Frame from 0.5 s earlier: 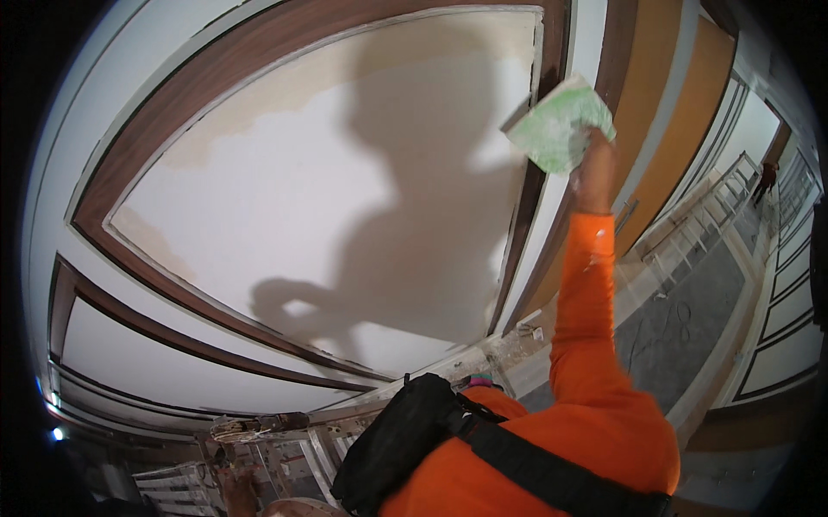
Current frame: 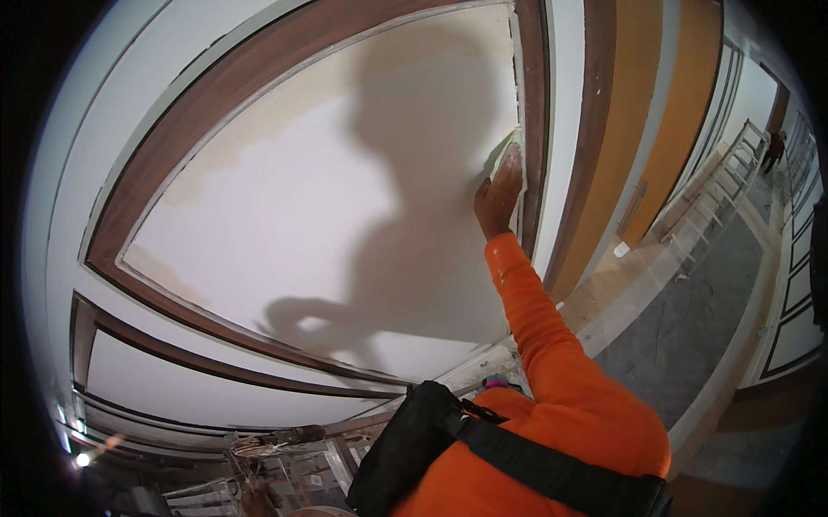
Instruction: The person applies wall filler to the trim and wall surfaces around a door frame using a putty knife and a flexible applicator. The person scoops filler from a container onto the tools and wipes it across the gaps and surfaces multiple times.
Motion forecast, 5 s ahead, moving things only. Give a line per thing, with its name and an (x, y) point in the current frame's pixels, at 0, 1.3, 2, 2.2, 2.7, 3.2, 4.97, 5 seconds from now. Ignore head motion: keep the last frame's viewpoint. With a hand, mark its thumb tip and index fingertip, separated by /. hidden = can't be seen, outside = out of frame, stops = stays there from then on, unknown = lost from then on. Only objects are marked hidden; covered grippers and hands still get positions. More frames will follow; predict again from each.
green flexible plastic applicator: (505, 158) (541, 126) (505, 176) (500, 221) (498, 200) (535, 134) (521, 57) (530, 60)
left hand: (258, 481)/(268, 489) (263, 479)/(268, 481) (262, 477)/(247, 464) (263, 477)/(247, 464) (265, 483)/(248, 470) (264, 481)/(247, 467) (263, 478)/(266, 479) (259, 475)/(265, 476)
right hand: (491, 182)/(510, 152) (555, 126)/(550, 115) (489, 190)/(507, 163) (491, 232)/(509, 209) (516, 182)/(512, 180) (557, 132)/(552, 119) (553, 47)/(540, 36) (559, 59)/(547, 45)

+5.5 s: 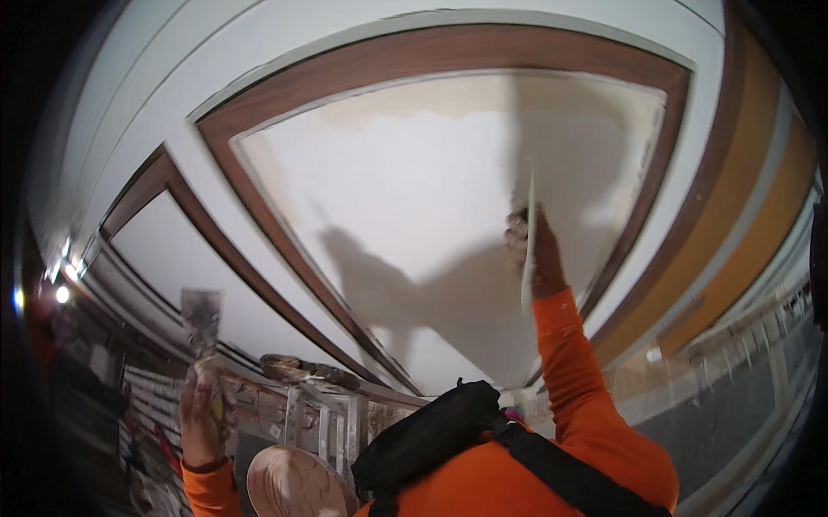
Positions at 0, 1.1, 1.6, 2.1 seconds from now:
green flexible plastic applicator: (530, 237) (368, 267) (352, 253) (342, 339)
metal putty knife: (203, 339) (256, 324) (286, 319) (262, 310)
left hand: (208, 380)/(216, 367) (240, 369)/(280, 382) (266, 365)/(302, 381) (244, 362)/(283, 378)
right hand: (534, 211)/(511, 209) (376, 241)/(369, 230) (382, 244)/(370, 225) (356, 323)/(350, 315)

